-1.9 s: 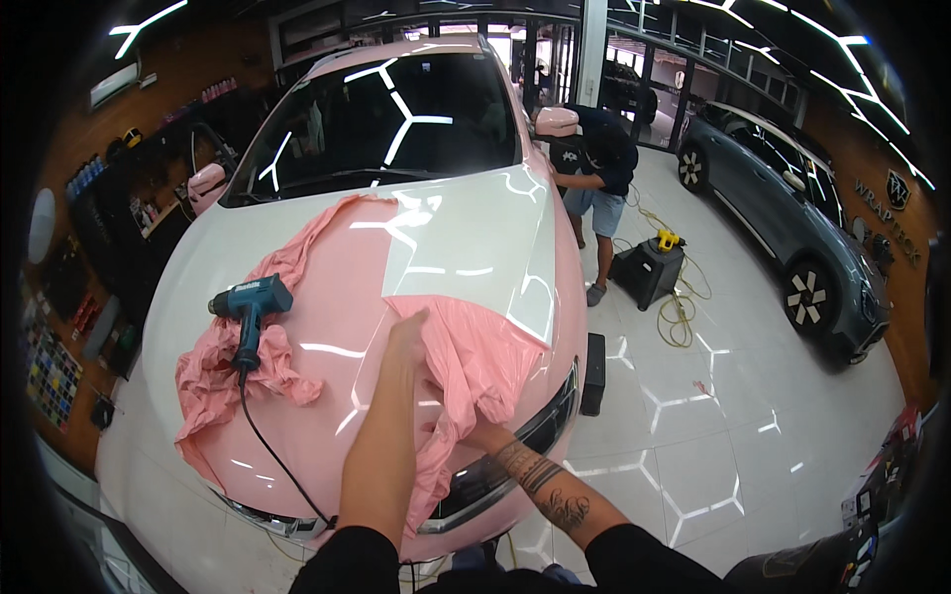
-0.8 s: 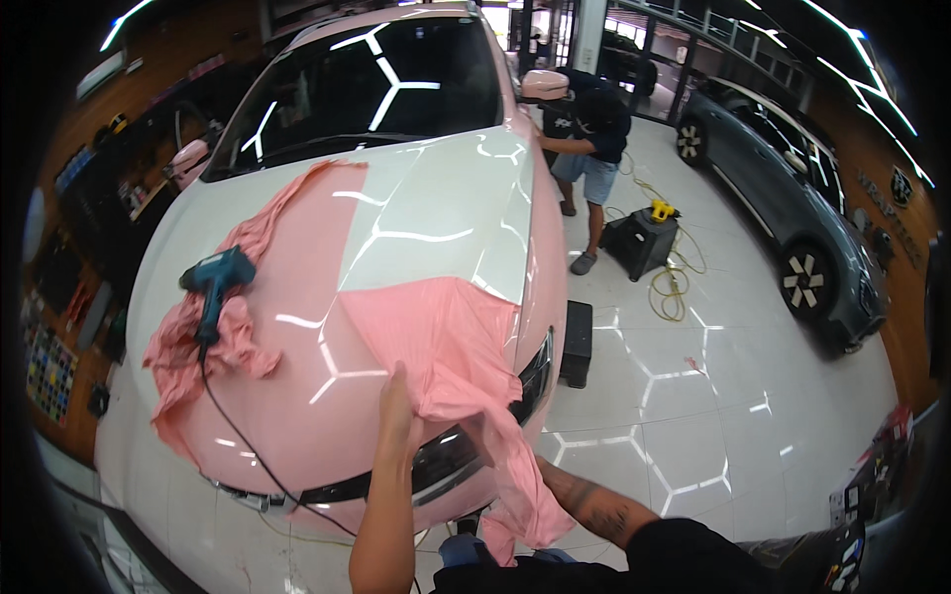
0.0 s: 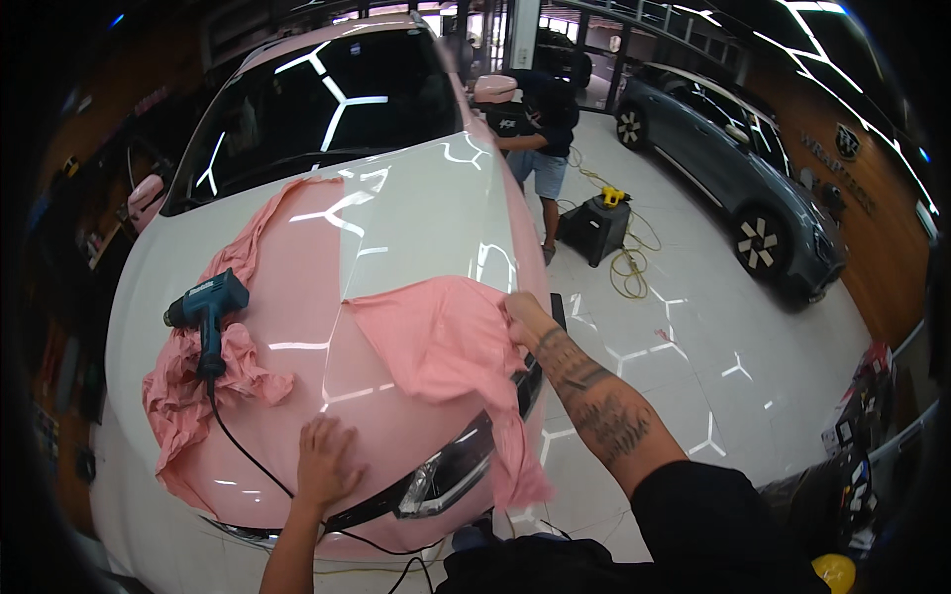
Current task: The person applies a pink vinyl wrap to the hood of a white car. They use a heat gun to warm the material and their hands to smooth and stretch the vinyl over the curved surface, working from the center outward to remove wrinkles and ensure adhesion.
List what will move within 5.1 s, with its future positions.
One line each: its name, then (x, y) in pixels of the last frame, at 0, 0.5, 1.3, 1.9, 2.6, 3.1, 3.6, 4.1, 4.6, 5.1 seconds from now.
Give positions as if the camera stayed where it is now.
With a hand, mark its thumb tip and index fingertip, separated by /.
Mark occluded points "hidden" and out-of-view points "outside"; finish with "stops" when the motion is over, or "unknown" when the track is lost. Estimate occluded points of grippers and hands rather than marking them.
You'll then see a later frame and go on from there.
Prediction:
teal heat gun: (210, 309) (210, 309) (210, 309) (210, 309) (210, 309) (210, 309) (206, 312) (175, 303) (294, 532) (403, 518)
loose pink vinyl flap: (450, 345) (437, 346) (421, 383) (426, 389) (428, 381) (431, 387) (432, 368) (479, 328) (464, 257) (493, 232)
left hand: (363, 469)/(352, 435) (358, 446)/(349, 414) (351, 439)/(342, 410) (355, 449)/(341, 420) (352, 449)/(339, 421) (345, 447)/(333, 419) (232, 339)/(199, 322) (199, 319)/(179, 331) outside/(334, 537) (418, 574)/(429, 519)
right hand: (493, 294)/(485, 306) (469, 312)/(473, 319) (455, 377)/(445, 374) (349, 320)/(369, 275) (370, 309)/(362, 305) (400, 342)/(389, 342) (416, 412)/(403, 385) (502, 346)/(496, 334) (460, 168)/(440, 160) (497, 170)/(456, 171)

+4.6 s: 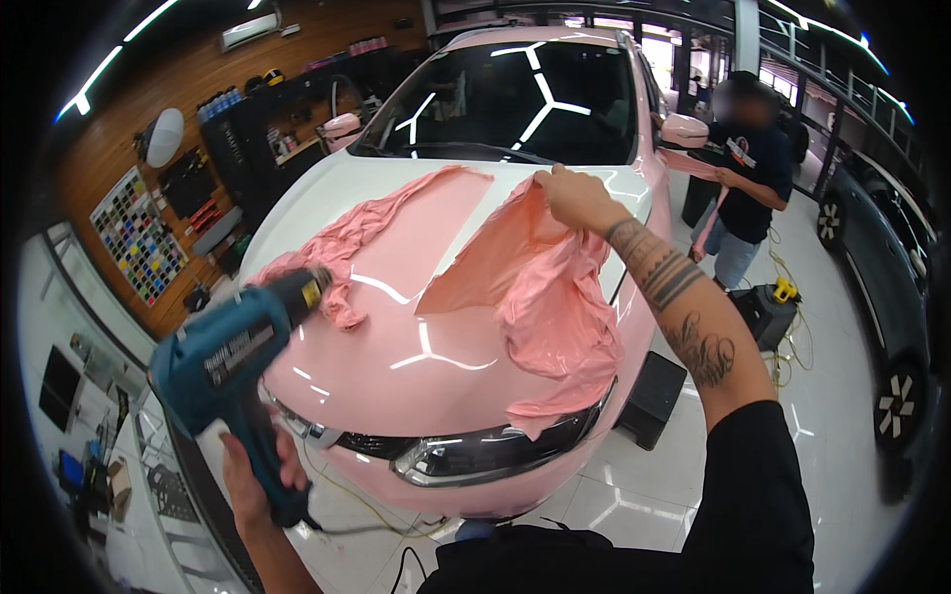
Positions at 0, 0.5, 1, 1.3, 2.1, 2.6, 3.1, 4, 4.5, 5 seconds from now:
teal heat gun: (235, 368) (324, 429) (446, 437) (420, 429) (475, 472) (342, 449) (428, 472) (396, 435) (286, 200) (352, 245)
loose pink vinyl flap: (538, 282) (568, 268) (583, 291) (566, 291) (551, 308) (552, 319) (551, 343) (525, 354) (480, 337) (478, 354)
left hand: (217, 424)/(269, 402) (312, 475)/(356, 456) (435, 486)/(469, 468) (423, 471)/(447, 478) (465, 509)/(482, 507) (355, 489)/(380, 470) (438, 516)/(456, 495) (385, 477)/(410, 462) (263, 235)/(261, 214) (327, 259)/(326, 241)
right hand: (558, 195)/(544, 183) (591, 207)/(545, 197) (599, 219)/(535, 208) (595, 222)/(532, 210) (584, 234)/(519, 218) (580, 257)/(520, 232) (576, 264)/(513, 248) (556, 319)/(512, 288) (524, 395)/(513, 375) (481, 431)/(479, 418)

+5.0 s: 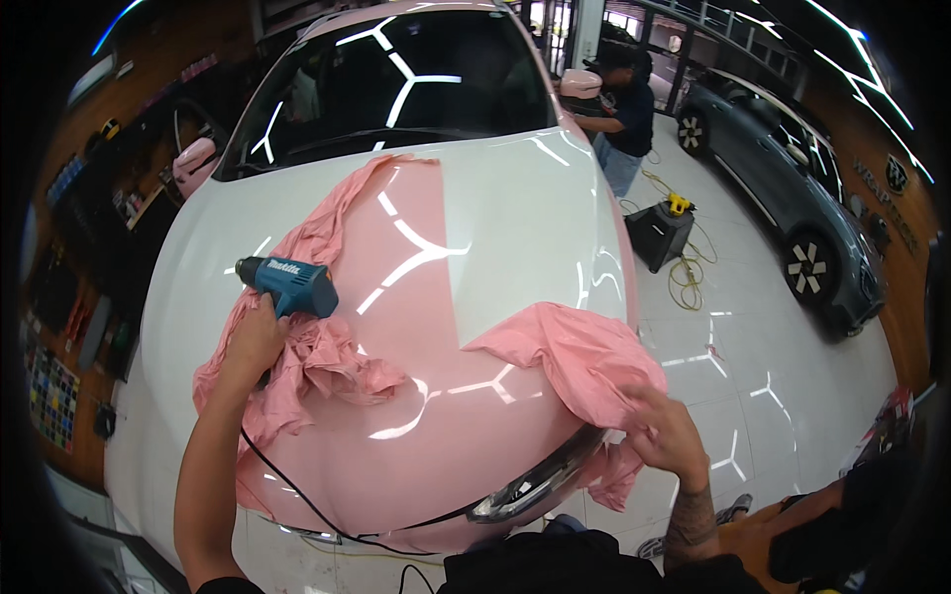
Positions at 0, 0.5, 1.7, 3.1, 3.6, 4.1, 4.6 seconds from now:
teal heat gun: (290, 288) (308, 281) (288, 297) stops
loose pink vinyl flap: (582, 361) (600, 359) (585, 353) (575, 357) (571, 355) (572, 356) (561, 368)
left hand: (281, 320)/(266, 296) (354, 333)/(343, 290) (484, 350)/(493, 328) (547, 402)/(541, 386) (546, 402)/(538, 385) (543, 410)/(532, 384) (541, 430)/(534, 405)
right hand: (634, 428)/(628, 419) (513, 359)/(502, 329) (506, 350)/(491, 327) (569, 396)/(551, 378) (570, 400)/(551, 382) (569, 406)/(549, 383) (568, 336)/(558, 305)

